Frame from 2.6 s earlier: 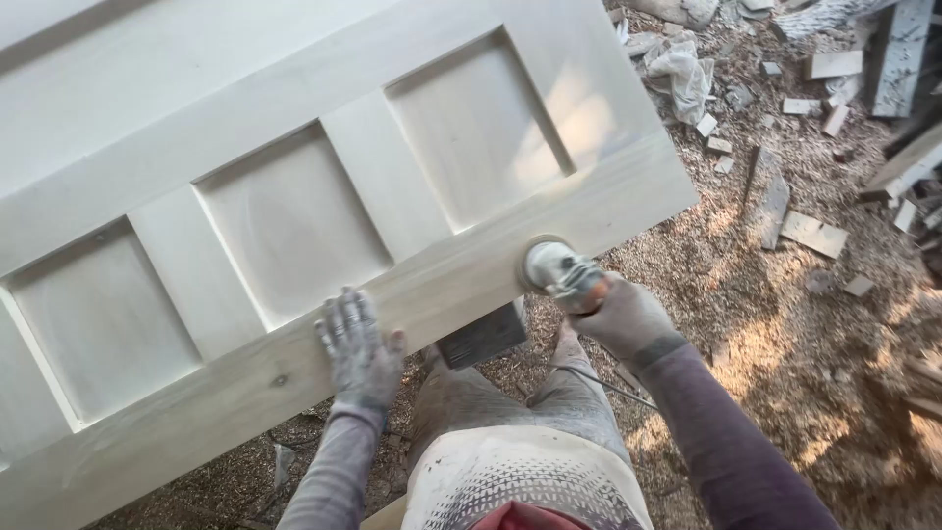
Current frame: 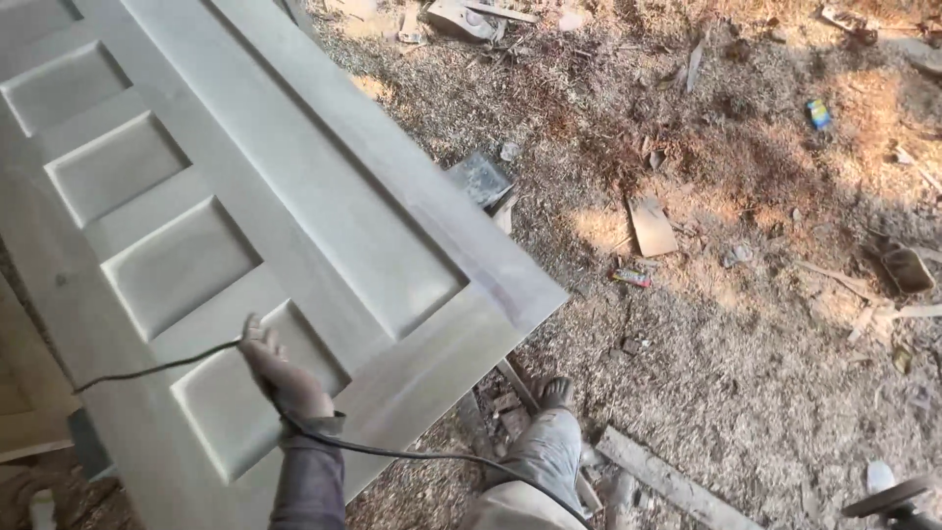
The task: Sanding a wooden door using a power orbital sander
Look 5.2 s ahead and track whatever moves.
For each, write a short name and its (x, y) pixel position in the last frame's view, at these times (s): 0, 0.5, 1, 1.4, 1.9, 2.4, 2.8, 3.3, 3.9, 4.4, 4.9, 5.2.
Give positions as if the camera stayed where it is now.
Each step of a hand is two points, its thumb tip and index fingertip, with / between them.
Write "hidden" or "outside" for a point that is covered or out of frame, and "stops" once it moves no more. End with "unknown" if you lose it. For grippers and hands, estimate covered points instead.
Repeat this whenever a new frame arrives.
orange and grey power sander: hidden hidden (557, 120) (529, 206) (532, 255) (392, 119) (333, 44) (401, 127) (498, 239) (495, 216) (398, 111) (371, 86)
black power cord: (302, 430) (349, 332) (428, 333) (526, 326) (522, 329) (454, 281) (438, 266) (444, 264) (522, 320) (509, 307) (431, 234) (396, 207)
left hand: (241, 345)/(250, 315) (372, 312)/(348, 312) (464, 323)/(442, 324) (570, 313)/(539, 315) (563, 307)/(536, 315) (483, 236)/(459, 260) (469, 228)/(444, 251) (473, 231)/(450, 254) (554, 299)/(526, 315) (533, 274)/(510, 298) (474, 200)/(442, 217) (441, 180)/(408, 193)

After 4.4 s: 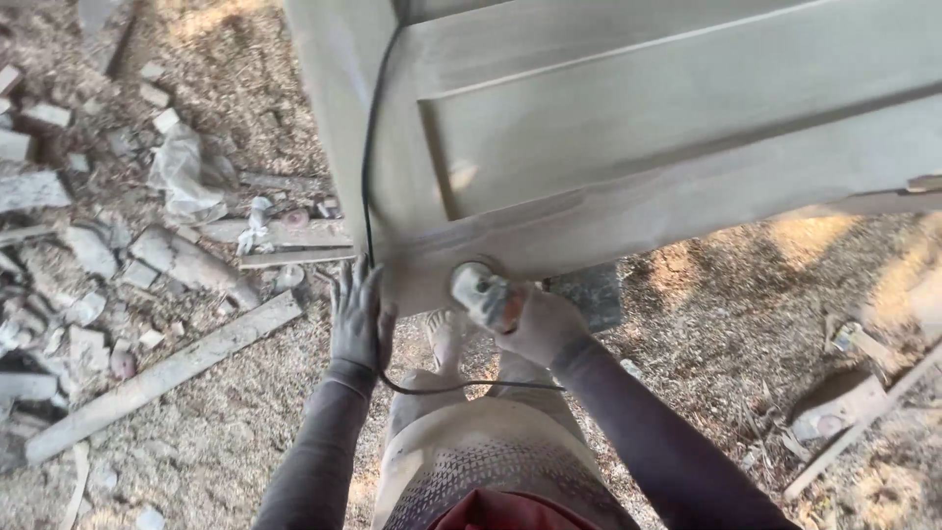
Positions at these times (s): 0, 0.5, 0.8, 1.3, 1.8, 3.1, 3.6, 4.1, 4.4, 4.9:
orange and grey power sander: (492, 300) (708, 254) (768, 236) (869, 212) (696, 253) (470, 279) (610, 255) (690, 210) (583, 219) (435, 265)
black power cord: (369, 258) (519, 217) (577, 192) (585, 190) (566, 201) (365, 250) (422, 221) (423, 222) (423, 215) (309, 224)
left hand: (392, 306)/(384, 266) (536, 290)/(534, 241) (583, 264)/(587, 215) (592, 256)/(593, 210) (570, 261)/(571, 217) (386, 308)/(378, 265) (450, 291)/(441, 241) (448, 286)/(438, 239) (440, 282)/(433, 237) (303, 277)/(320, 227)
right hand: (487, 332)/(513, 314) (676, 282)/(702, 274) (732, 263)/(755, 263) (816, 219)/(829, 227) (665, 273)/(681, 276) (470, 307)/(493, 287) (581, 285)/(614, 268) (635, 226)/(663, 226) (543, 246)/(565, 244) (422, 297)/(450, 287)

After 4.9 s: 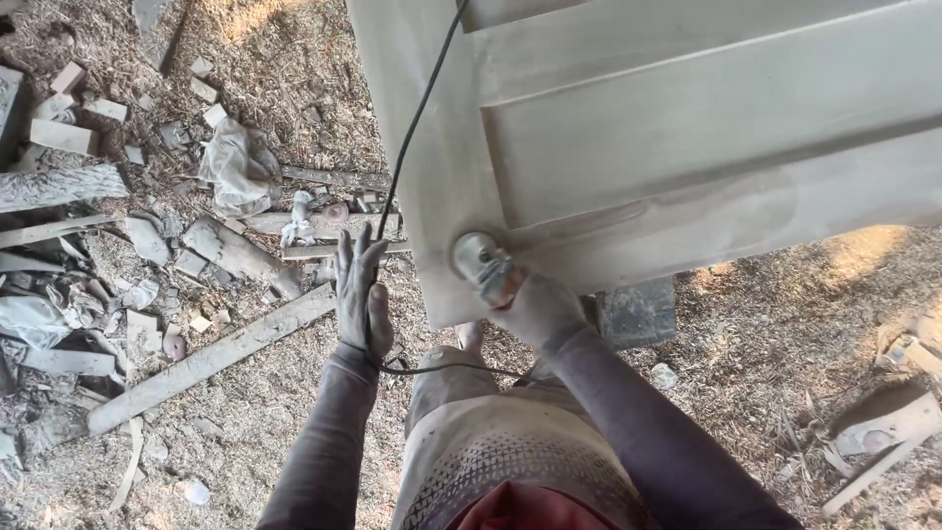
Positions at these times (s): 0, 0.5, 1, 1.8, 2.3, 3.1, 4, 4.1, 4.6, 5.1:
orange and grey power sander: (493, 274) (501, 296) (701, 230) outside outside (792, 232) outside outside (881, 192) (740, 245)
black power cord: (380, 236) (411, 235) (549, 215) (733, 167) (746, 166) (658, 183) (789, 144) (792, 145) (701, 168) (632, 184)
left hand: (375, 289)/(389, 238) (417, 292)/(419, 246) (579, 280)/(564, 235) (756, 231)/(740, 185) (770, 229)/(750, 184) (687, 233)/(660, 194) (813, 200)/(789, 155) (815, 199)/(791, 154) (724, 221)/(695, 177) (650, 233)/(629, 193)
right hand: (481, 306)/(507, 296) (505, 328)/(522, 302) (689, 264)/(715, 250) outside (930, 172)/(937, 178) (779, 253)/(792, 248) outside outside (852, 220)/(859, 216) (752, 274)/(763, 260)

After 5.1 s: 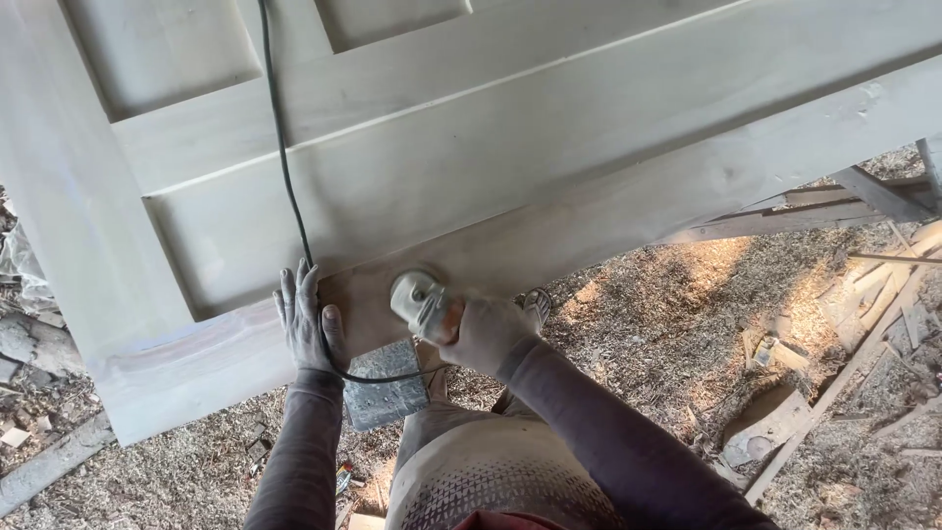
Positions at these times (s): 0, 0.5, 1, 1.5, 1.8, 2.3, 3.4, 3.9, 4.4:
orange and grey power sander: (430, 311) (633, 255) (751, 211) (583, 256) (509, 281) (436, 330) (393, 331) (528, 263) (628, 217)
black power cord: (309, 259) (444, 230) (490, 208) (444, 219) (347, 254) (291, 277) (264, 282) (326, 260) (342, 257)
left hand: (333, 309)/(317, 267) (474, 290)/(459, 243) (512, 264)/(501, 218) (461, 278)/(451, 233) (370, 310)/(358, 267) (318, 326)/(304, 286) (298, 322)/(277, 290) (375, 303)/(343, 268) (387, 300)/(357, 264)
right hand: (438, 341)/(462, 322) (601, 288)/(630, 276) (702, 234)/(723, 237) (556, 284)/(574, 278) (493, 314)/(520, 304) (441, 364)/(465, 341) (409, 360)/(429, 339) (523, 299)/(550, 279) (584, 249)/(613, 250)

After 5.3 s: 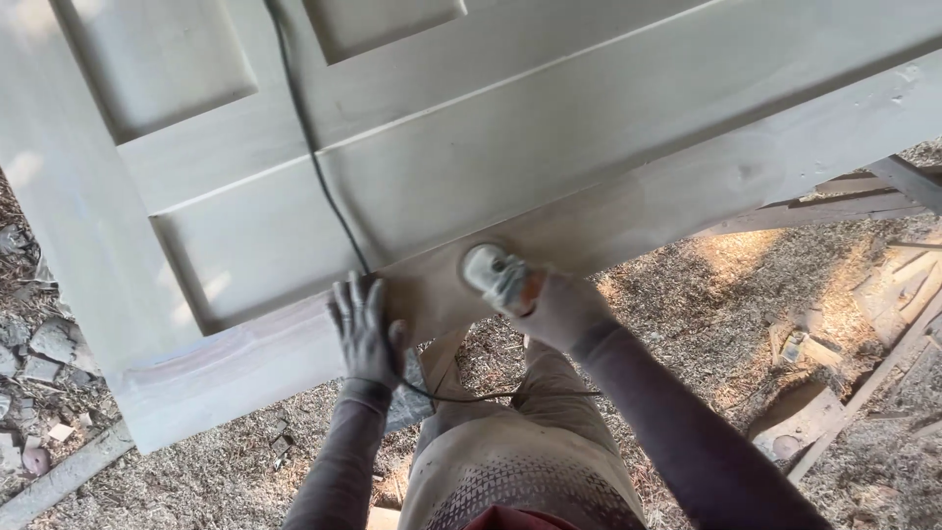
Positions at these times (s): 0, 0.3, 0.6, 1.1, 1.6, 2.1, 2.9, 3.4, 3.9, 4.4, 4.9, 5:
orange and grey power sander: (506, 281) (638, 224) (798, 157) outside (827, 121) (709, 201) outside (918, 114) (801, 162) (731, 224) (925, 154) outside
black power cord: (364, 266) (485, 223) (596, 181) (672, 163) (695, 151) (602, 167) (719, 125) (742, 118) (633, 163) (603, 178) (726, 137) (754, 133)
left hand: (403, 321)/(380, 282) (526, 285)/(503, 236) (632, 256)/(619, 209) (699, 242)/(696, 191) (710, 223)/(701, 185) (636, 224)/(613, 190) (754, 187)/(740, 143) (774, 178)/(749, 135) (666, 221)/(641, 178) (643, 228)/(612, 189) (751, 220)/(753, 166) (777, 213)/(783, 159)
right hand: (501, 316)/(526, 295) (628, 254)/(650, 243) (757, 186)/(775, 190) outside (798, 148)/(797, 134) (717, 235)/(721, 223) (940, 135)/outside (876, 134)/(881, 138) (786, 199)/(785, 188) (737, 237)/(726, 220) (893, 178)/(905, 183) (913, 163)/(925, 169)

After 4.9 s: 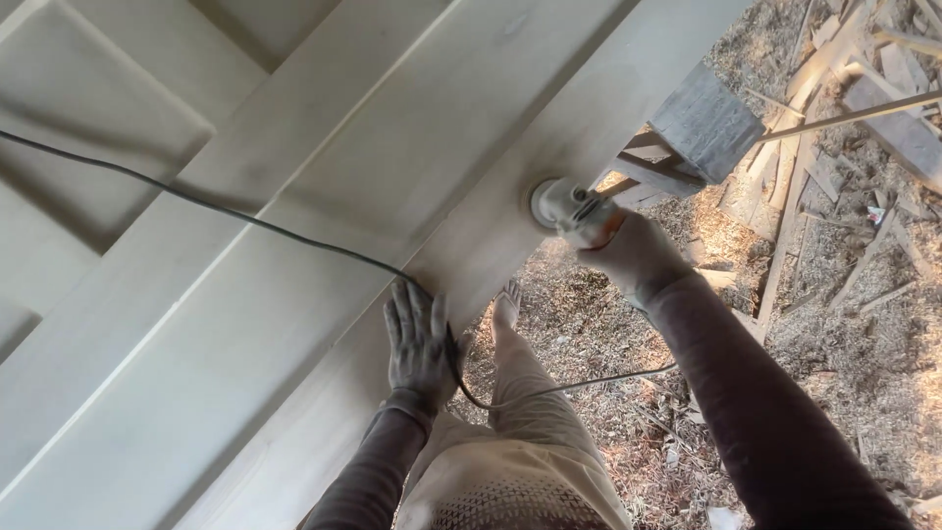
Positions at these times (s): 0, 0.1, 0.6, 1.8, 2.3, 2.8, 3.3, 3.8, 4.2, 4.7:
orange and grey power sander: (584, 216) (609, 195) (693, 105) (460, 304) (663, 112) outside (675, 98) (585, 193) outside outside
black power cord: (405, 275) (428, 259) (450, 238) (339, 341) (511, 182) (533, 142) (535, 139) (483, 181) (634, 81) outside
left hand: (471, 338)/(442, 292) (491, 321)/(465, 274) (506, 298)/(484, 253) (403, 388)/(372, 346) (576, 238)/(553, 193) (600, 190)/(567, 156) (591, 194)/(565, 151) (536, 226)/(511, 190) (690, 123)/(661, 88) (731, 8)/outside
right hand: (563, 257)/(587, 244) (579, 229)/(603, 217) (657, 139)/(677, 136) (480, 327)/(486, 323) (645, 149)/(665, 140) (756, 12)/(780, 14) (644, 139)/(660, 137) (607, 218)/(607, 196) (782, 34)/(779, 28) outside

